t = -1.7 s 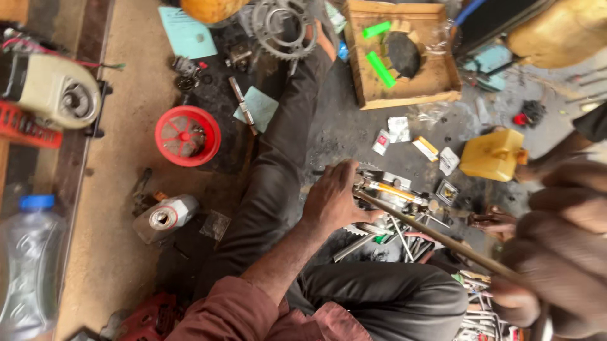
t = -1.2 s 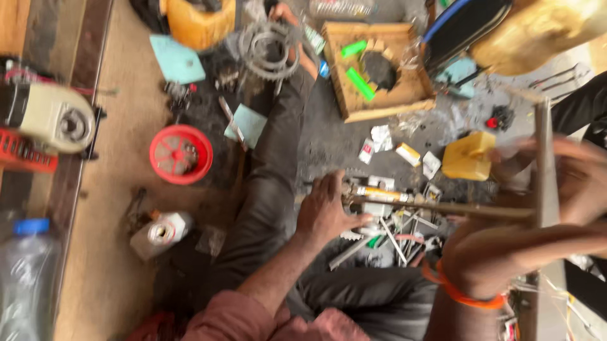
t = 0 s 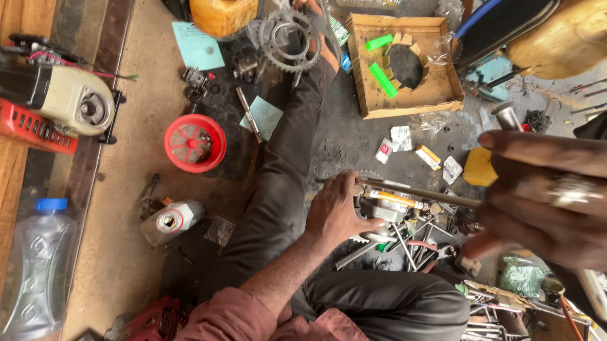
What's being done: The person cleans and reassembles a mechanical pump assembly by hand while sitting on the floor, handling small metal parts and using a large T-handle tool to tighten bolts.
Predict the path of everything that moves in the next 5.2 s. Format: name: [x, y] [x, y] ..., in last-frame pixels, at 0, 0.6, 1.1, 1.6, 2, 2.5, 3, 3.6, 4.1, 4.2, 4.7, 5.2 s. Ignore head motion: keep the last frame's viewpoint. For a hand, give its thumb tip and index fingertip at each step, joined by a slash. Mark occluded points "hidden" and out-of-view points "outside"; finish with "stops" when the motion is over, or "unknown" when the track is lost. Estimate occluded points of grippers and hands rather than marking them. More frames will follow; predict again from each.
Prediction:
steel T-handle socket wrench: [460, 201] [473, 202] [591, 264] [554, 254] [562, 251] [556, 250] [546, 245] [551, 249] [548, 245] [556, 249] [543, 238] [606, 259]
metal pump assembly with sprocket: [387, 207] [379, 207] [376, 203] [365, 200] [357, 195] [352, 197] [350, 194] [339, 202] [342, 193] [339, 195] [337, 195] [342, 192]
left hand: [380, 226]/[352, 174] [375, 227]/[345, 169] [296, 231]/[271, 185] [418, 215]/[421, 176] [405, 220]/[399, 181] [406, 219]/[390, 196] [403, 214]/[396, 181] [395, 217]/[388, 181] [393, 211]/[388, 175] [393, 211]/[388, 176] stops
right hand: [471, 265]/[506, 210] outside/[507, 191] outside outside outside outside [592, 173]/[520, 163] outside/[537, 155] outside/[589, 169] outside/[591, 173] outside/[561, 189] outside/[595, 205]

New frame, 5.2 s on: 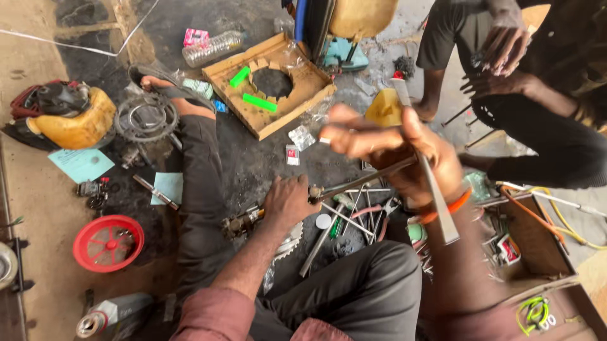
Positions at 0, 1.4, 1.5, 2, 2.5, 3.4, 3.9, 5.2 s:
steel T-handle socket wrench: [375, 175] [349, 201] [359, 190] [361, 205] [366, 190] [371, 153] [354, 153] [344, 162]
right hand: [418, 126]/[349, 138] [368, 207]/[341, 185] [353, 187]/[331, 160] [405, 174]/[363, 141] [408, 132]/[408, 148] [491, 96]/[423, 132] [445, 78]/[390, 118] [341, 117]/[307, 163]

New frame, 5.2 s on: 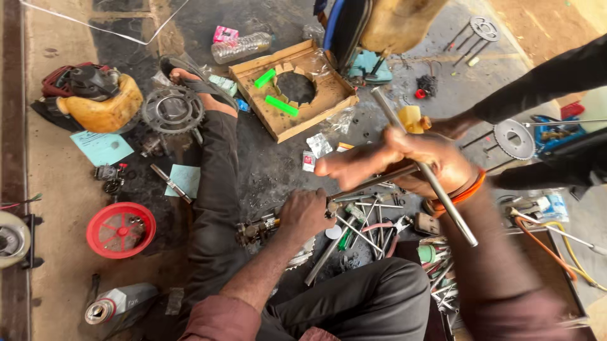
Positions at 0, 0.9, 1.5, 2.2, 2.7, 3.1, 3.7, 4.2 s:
steel T-handle socket wrench: [384, 177] [382, 197] [396, 189] [388, 193] [399, 194] [378, 174] [392, 190] [384, 214]
left hand: [334, 217]/[319, 191] [337, 231]/[322, 201] [339, 233]/[329, 198] [341, 225]/[328, 199] [342, 225]/[331, 192] [337, 216]/[316, 198] [343, 223]/[327, 195] [344, 240]/[335, 210]
right hand: [388, 134]/[343, 173] [385, 159]/[394, 113] [423, 166]/[416, 140] [421, 199]/[431, 192] [425, 183]/[417, 143] [450, 161]/[404, 133] [407, 173]/[429, 181] [413, 252]/[381, 222]

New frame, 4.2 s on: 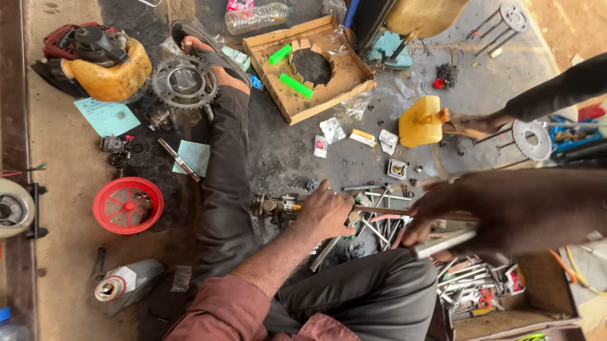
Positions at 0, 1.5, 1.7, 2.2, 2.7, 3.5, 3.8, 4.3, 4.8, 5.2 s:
steel T-handle socket wrench: [408, 213] [421, 242] [420, 236] [411, 182] [421, 204] [410, 219] [412, 212] [377, 244] [410, 205] [403, 229]
metal pump assembly with sprocket: [299, 210] [296, 201] [294, 204] [284, 211] [288, 204] [286, 203] [285, 209] stops
left hand: [352, 230]/[345, 199] [334, 255]/[335, 225] [333, 255]/[333, 226] [345, 217]/[323, 176] [344, 218]/[323, 171] [343, 213]/[326, 169] [342, 206]/[323, 172] [336, 223]/[324, 191] [341, 208]/[324, 182] [339, 210]/[325, 176]
right hand: [438, 257]/[403, 221] [475, 251]/[472, 239] [466, 264]/[470, 247] [587, 175]/[505, 196] [582, 194]/[497, 223] [468, 223]/[473, 152] [423, 221]/[447, 206] [411, 282]/[392, 260] [450, 190]/[444, 155] [415, 243]/[444, 219]

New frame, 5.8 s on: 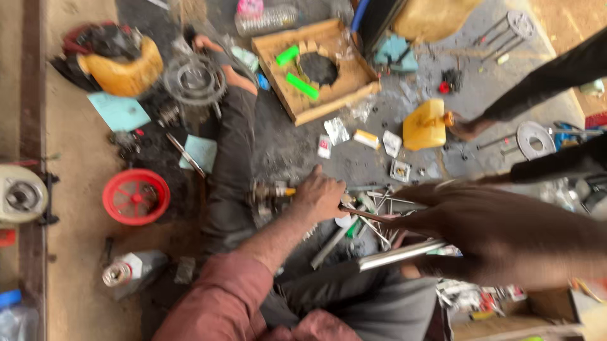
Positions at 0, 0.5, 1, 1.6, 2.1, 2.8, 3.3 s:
steel T-handle socket wrench: [389, 221] [409, 207] [432, 182] [425, 145] [427, 223] [427, 219] [452, 188]
metal pump assembly with sprocket: [296, 199] [296, 198] [307, 203] [308, 201] [305, 196] [298, 195] [293, 198]
left hand: [346, 213]/[334, 189] [347, 217]/[337, 190] [327, 195]/[329, 171] [332, 198]/[328, 178] [338, 220]/[325, 197] [339, 218]/[331, 196] [346, 210]/[327, 173]
right hand: [415, 233]/[390, 193] [438, 209]/[445, 176] [484, 153]/[481, 121] [486, 195]/[480, 175] [464, 236]/[473, 204] [497, 194]/[493, 204] outside/[524, 162]

